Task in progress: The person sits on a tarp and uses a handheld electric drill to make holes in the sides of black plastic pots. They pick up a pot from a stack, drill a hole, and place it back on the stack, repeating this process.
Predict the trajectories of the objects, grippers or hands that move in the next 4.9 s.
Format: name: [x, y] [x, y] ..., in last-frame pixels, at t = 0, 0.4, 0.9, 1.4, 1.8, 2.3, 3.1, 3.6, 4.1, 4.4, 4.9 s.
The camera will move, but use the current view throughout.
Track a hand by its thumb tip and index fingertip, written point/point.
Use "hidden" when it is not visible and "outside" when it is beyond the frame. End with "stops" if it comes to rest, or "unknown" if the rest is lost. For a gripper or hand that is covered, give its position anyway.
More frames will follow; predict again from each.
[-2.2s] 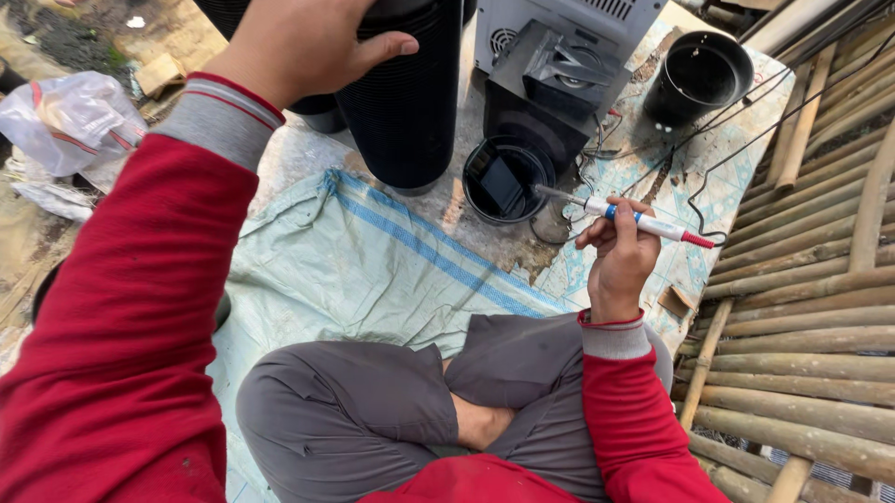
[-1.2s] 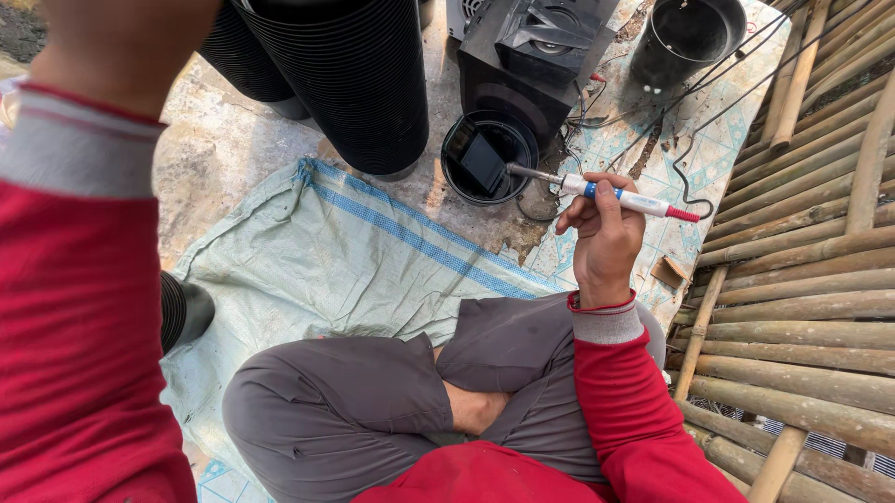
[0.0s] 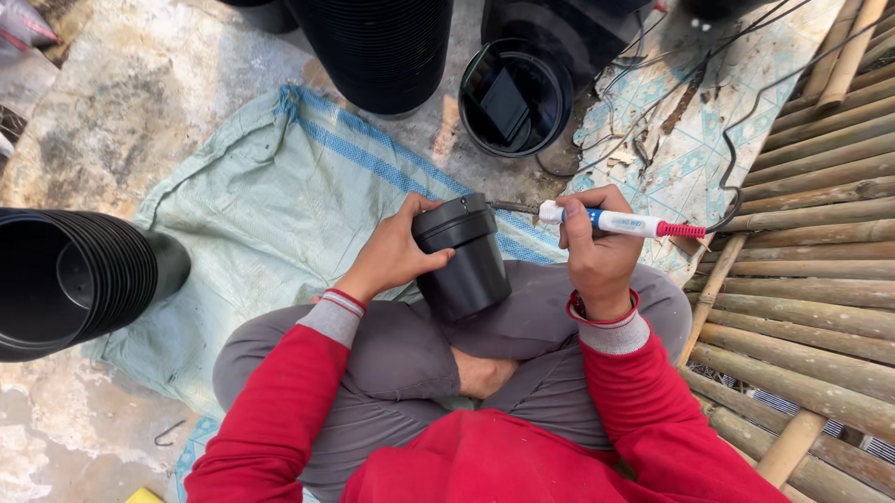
white soldering iron with blue and red trim: [604, 219] [587, 225] [566, 228] [561, 228] [554, 227] [543, 224] [533, 225] [528, 227] [629, 193] [583, 197] [575, 191]
black plastic pot: [460, 257] [459, 254] [465, 254] [465, 254] [465, 255] [461, 257] [461, 257] [461, 257] [462, 259] [484, 269] [475, 275]
left hand: [450, 254]/[436, 204] [445, 258]/[450, 201] [449, 259]/[451, 199] [449, 258]/[450, 200] [449, 260]/[451, 201] [444, 262]/[448, 204] [442, 262]/[447, 204] [442, 262]/[447, 204] [433, 264]/[443, 203] [407, 283]/[412, 193] [462, 298]/[463, 234]
right hand: [571, 201]/[567, 207] [553, 210]/[554, 217] [530, 213]/[535, 222] [527, 212]/[531, 220] [521, 214]/[528, 224] [506, 220]/[514, 225] [499, 224]/[505, 228] [492, 226]/[499, 228] [603, 174]/[593, 170] [569, 173]/[541, 168] [553, 173]/[544, 174]

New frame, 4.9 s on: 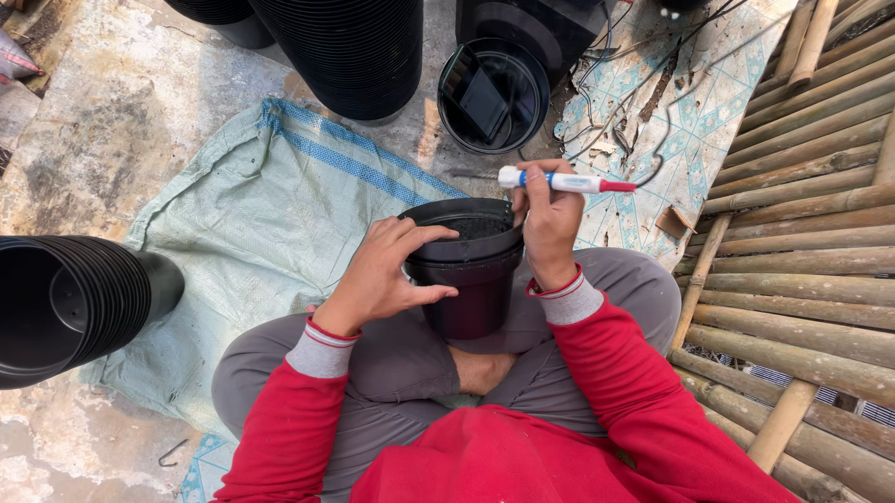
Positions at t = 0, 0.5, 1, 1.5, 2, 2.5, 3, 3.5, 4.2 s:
white soldering iron with blue and red trim: [557, 182] [564, 220] [531, 221] [527, 219] [518, 214] [513, 215] [508, 218] [503, 223] [547, 179]
black plastic pot: [466, 271] [442, 249] [443, 248] [443, 248] [445, 251] [444, 251] [443, 251] [442, 251] [462, 260]
left hand: [454, 294]/[451, 231] [442, 243]/[421, 198] [444, 248]/[423, 202] [444, 246]/[423, 202] [446, 247]/[423, 204] [445, 247]/[423, 203] [444, 248]/[423, 205] [442, 248]/[421, 203] [384, 257]/[393, 189]
right hand: [534, 166]/[525, 167] [537, 209]/[533, 208] [501, 213]/[502, 214] [499, 211]/[499, 214] [488, 211]/[493, 216] [483, 213]/[489, 218] [479, 216]/[484, 221] [473, 219]/[478, 221] [554, 165]/[522, 161]

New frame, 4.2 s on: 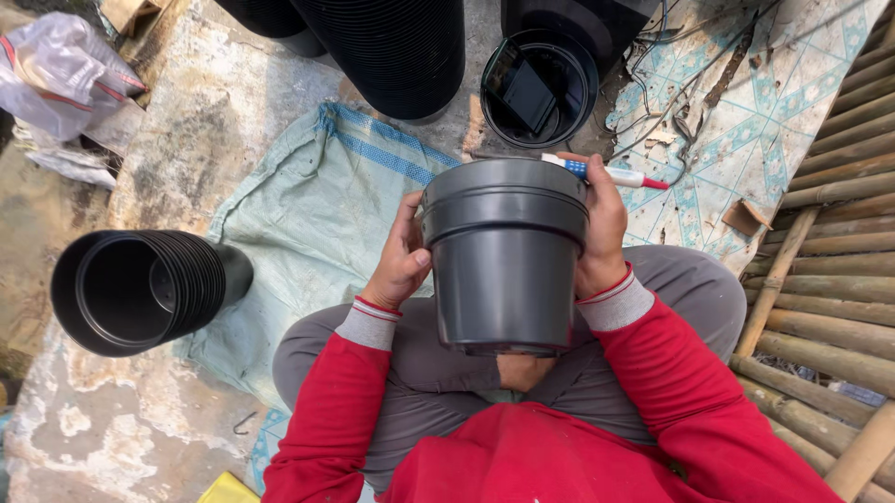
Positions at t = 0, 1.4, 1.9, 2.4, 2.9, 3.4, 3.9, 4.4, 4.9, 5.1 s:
white soldering iron with blue and red trim: [594, 172] [566, 216] [560, 214] [547, 218] [545, 217] [541, 217] [639, 177] [615, 176] [649, 167] [726, 153]
black plastic pot: [503, 256] [486, 239] [486, 241] [486, 242] [486, 242] [486, 243] [483, 238] [506, 256] [487, 239] [379, 190]
left hand: [425, 252]/[437, 186] [482, 239]/[467, 192] [484, 240]/[469, 193] [483, 241]/[469, 194] [485, 242]/[470, 196] [485, 243]/[470, 195] [473, 240]/[457, 192] [472, 287]/[443, 185] [465, 255]/[441, 210] [346, 239]/[318, 217]
right hand: [602, 158]/[568, 154] [534, 205]/[540, 210] [526, 209]/[535, 213] [515, 212]/[524, 217] [515, 212]/[524, 216] [511, 213]/[522, 215] [624, 161]/[613, 161] [598, 166]/[589, 161] [643, 159]/[630, 150] [741, 137]/[714, 124]

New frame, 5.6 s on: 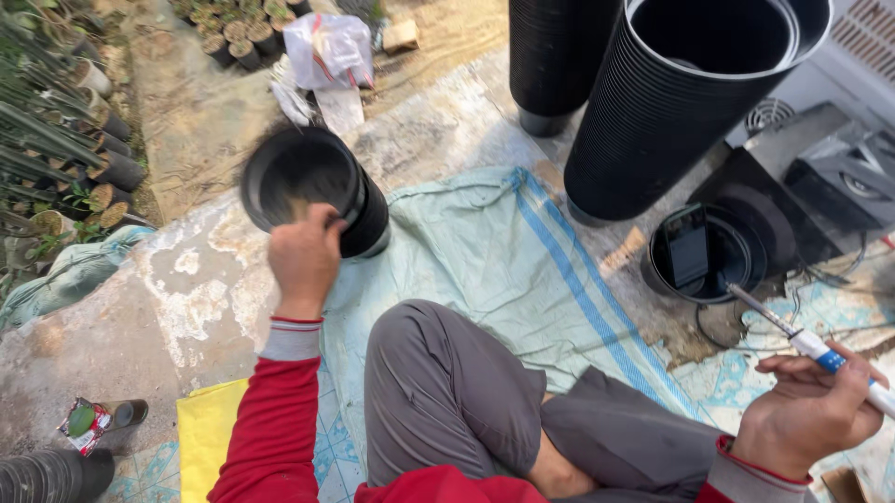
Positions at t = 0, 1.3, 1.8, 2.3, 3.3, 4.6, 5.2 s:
white soldering iron with blue and red trim: [839, 366] [792, 351] [788, 353] [849, 393] [798, 386] [709, 372] [701, 367]
black plastic pot: [305, 184] [334, 206] stops
black plastic pot: hidden [706, 2] outside [657, 160] [591, 359] [596, 347] [595, 347]
left hand: [343, 222]/[330, 216] [692, 88]/[681, 57] [694, 80]/[701, 48] unknown
right hand: [853, 370]/[821, 359] [799, 340]/[776, 329] [795, 341]/[769, 330] [852, 388]/[848, 365] [817, 384]/[779, 358] [680, 348]/[676, 348] [676, 344]/[672, 345]

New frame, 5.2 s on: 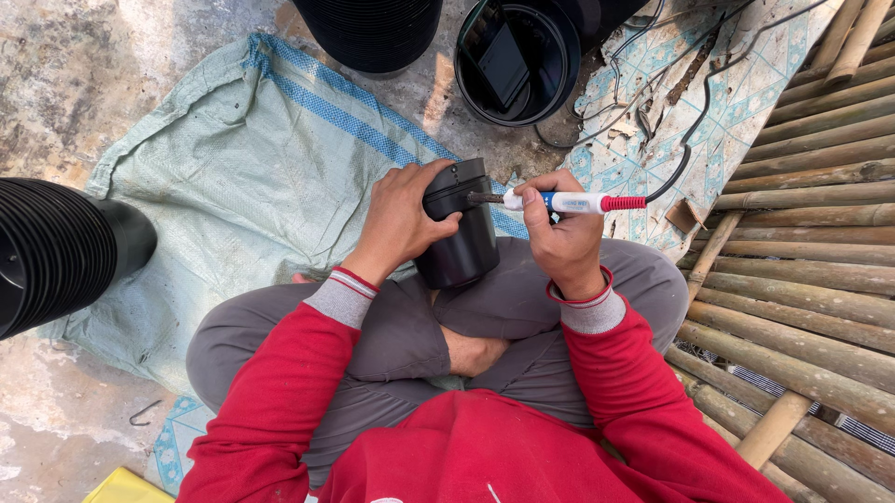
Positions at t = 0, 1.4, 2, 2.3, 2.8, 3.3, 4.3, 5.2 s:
white soldering iron with blue and red trim: [557, 201] [539, 196] [533, 198] [551, 212] [597, 159] [592, 180] [613, 209] [551, 221]
black plastic pot: [456, 224] [455, 226] [454, 228] [456, 226] [481, 267] [483, 264] [448, 239] [453, 238]
left hand: [456, 219]/[448, 162] [454, 222]/[447, 166] [452, 223]/[448, 165] [454, 221]/[449, 165] [417, 261]/[426, 178] [460, 303]/[466, 209] [460, 235]/[432, 181] [459, 244]/[447, 181]
right hand: [526, 190]/[523, 191] [500, 193]/[504, 196] [495, 194]/[501, 197] [521, 197]/[521, 200] [599, 152]/[575, 139] [576, 163]/[559, 155] [586, 182]/[582, 193] [519, 199]/[518, 210]

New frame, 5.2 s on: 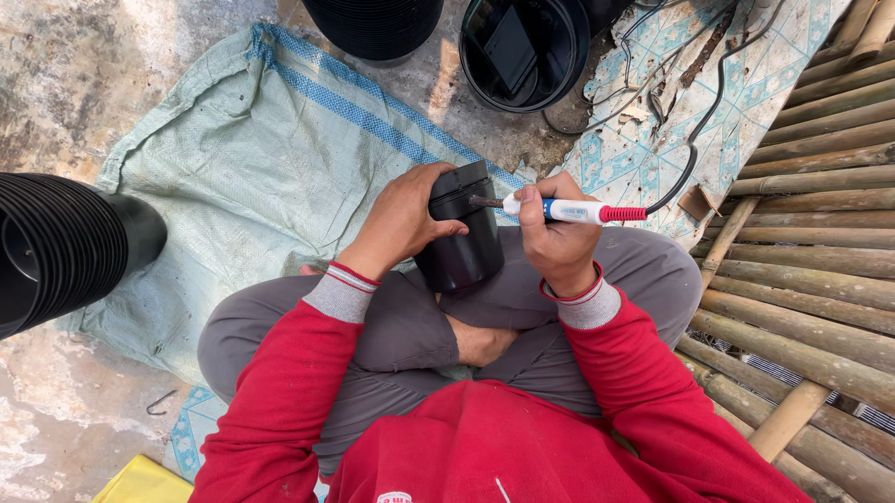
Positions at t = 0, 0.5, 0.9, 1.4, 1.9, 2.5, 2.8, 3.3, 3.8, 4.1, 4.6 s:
white soldering iron with blue and red trim: [559, 210] [558, 209] [554, 206] [545, 204] [541, 203] [537, 204] [536, 204] [562, 226] [596, 161] [599, 154] [576, 152]
black plastic pot: [460, 228] [459, 227] [459, 227] [458, 227] [459, 228] [459, 229] [460, 229] [459, 229] [497, 251] [483, 261] [483, 258]
left hand: [466, 233]/[453, 170] [466, 233]/[451, 169] [466, 234]/[450, 169] [464, 233]/[449, 171] [462, 234]/[448, 171] [462, 234]/[447, 171] [462, 234]/[446, 171] [462, 234]/[447, 172] [417, 275]/[431, 167] [438, 271]/[449, 186] [446, 203]/[433, 217]
right hand: [527, 187]/[526, 198] [527, 187]/[526, 199] [524, 185]/[526, 197] [513, 185]/[514, 195] [504, 185]/[506, 195] [502, 186]/[506, 196] [499, 187]/[505, 197] [531, 195]/[531, 204] [590, 133]/[556, 125] [588, 142]/[569, 139] [559, 135]/[543, 140]

